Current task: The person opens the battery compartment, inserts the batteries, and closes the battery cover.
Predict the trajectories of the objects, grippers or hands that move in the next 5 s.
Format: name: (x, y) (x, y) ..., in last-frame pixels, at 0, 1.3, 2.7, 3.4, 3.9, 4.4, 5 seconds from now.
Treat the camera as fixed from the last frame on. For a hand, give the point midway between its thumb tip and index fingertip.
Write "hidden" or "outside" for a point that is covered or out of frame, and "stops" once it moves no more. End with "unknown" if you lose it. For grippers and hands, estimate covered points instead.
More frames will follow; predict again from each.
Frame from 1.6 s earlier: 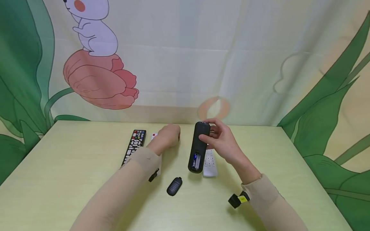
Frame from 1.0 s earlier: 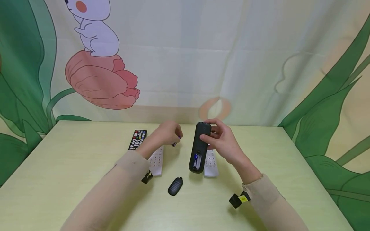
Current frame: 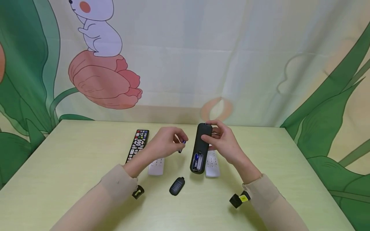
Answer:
blue battery: (182, 146) (196, 154) (199, 155) (197, 157) stops
left hand: (182, 141) (192, 148) (192, 160) (192, 148) stops

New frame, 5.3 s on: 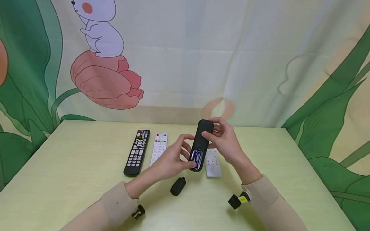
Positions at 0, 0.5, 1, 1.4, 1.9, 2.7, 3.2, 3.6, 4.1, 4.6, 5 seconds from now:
black battery cover: (178, 186) (178, 186) (178, 186) (178, 187) (178, 187) (180, 185) (186, 179) (189, 174) (193, 168) (196, 166) (197, 164)
left hand: (191, 147) (187, 154) (181, 172) (181, 175) (179, 177) (182, 173) (186, 168) (187, 163) (189, 159) (192, 157) (193, 157)

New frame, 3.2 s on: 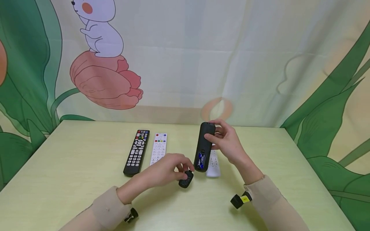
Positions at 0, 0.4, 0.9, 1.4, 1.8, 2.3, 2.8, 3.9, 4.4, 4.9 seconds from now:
black battery cover: (186, 179) (188, 173) (192, 168) (196, 165) stops
left hand: (186, 167) (187, 163) (189, 158) (192, 157) (193, 157) (192, 156) (192, 153) (189, 147) stops

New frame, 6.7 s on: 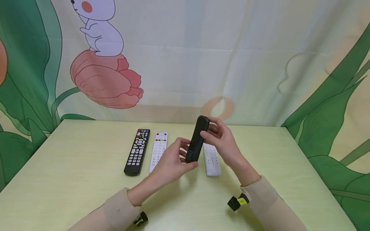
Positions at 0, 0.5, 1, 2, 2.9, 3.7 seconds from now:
black remote with rounded ends: (198, 139) (199, 140) (200, 140) (221, 143) (226, 151) (227, 155)
left hand: (189, 149) (192, 150) (193, 149) (184, 154) (181, 157) (180, 158)
right hand: (197, 125) (196, 125) (197, 124) (210, 126) (214, 135) (213, 141)

